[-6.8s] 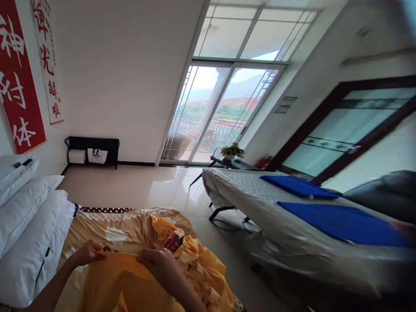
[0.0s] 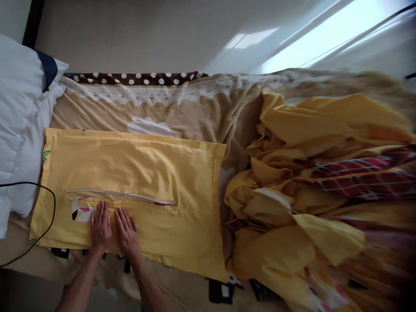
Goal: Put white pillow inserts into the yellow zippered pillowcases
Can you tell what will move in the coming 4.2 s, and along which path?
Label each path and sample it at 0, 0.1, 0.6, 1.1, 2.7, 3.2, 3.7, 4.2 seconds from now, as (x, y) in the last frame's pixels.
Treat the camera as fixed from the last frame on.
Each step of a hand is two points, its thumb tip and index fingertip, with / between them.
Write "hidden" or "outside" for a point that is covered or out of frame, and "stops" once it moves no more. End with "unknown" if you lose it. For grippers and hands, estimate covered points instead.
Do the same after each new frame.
left hand: (107, 222)/(106, 207) (93, 218)/(92, 205) (101, 208)/(98, 195) (85, 157)/(78, 145) (78, 177)/(74, 166) (52, 238)/(43, 223) (100, 227)/(97, 215) (110, 232)/(107, 219)
right hand: (121, 228)/(116, 213) (137, 233)/(133, 218) (137, 197)/(142, 182) (179, 173)/(189, 163) (190, 186)/(195, 175) (194, 258)/(203, 244) (127, 236)/(123, 221) (156, 222)/(161, 208)

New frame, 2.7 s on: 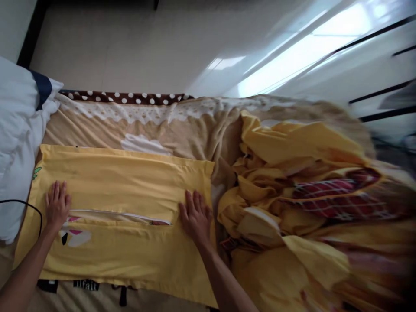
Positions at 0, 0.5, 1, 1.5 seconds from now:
left hand: (69, 195)/(65, 182) (38, 266)/(27, 248) (92, 250)/(89, 237) (103, 256)/(99, 241)
right hand: (182, 203)/(187, 191) (190, 281)/(199, 265) (121, 258)/(116, 243) (150, 242)/(155, 228)

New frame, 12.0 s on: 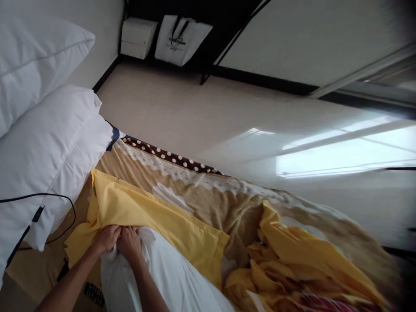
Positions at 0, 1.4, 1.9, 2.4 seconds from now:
yellow zippered pillowcase: (146, 225) hidden hidden (149, 217)
white pillow insert: (159, 277) (164, 287) (167, 292) (167, 295)
right hand: (122, 234)/(119, 230) (127, 233)/(122, 218) (105, 290)/(104, 260) (107, 269)/(106, 262)

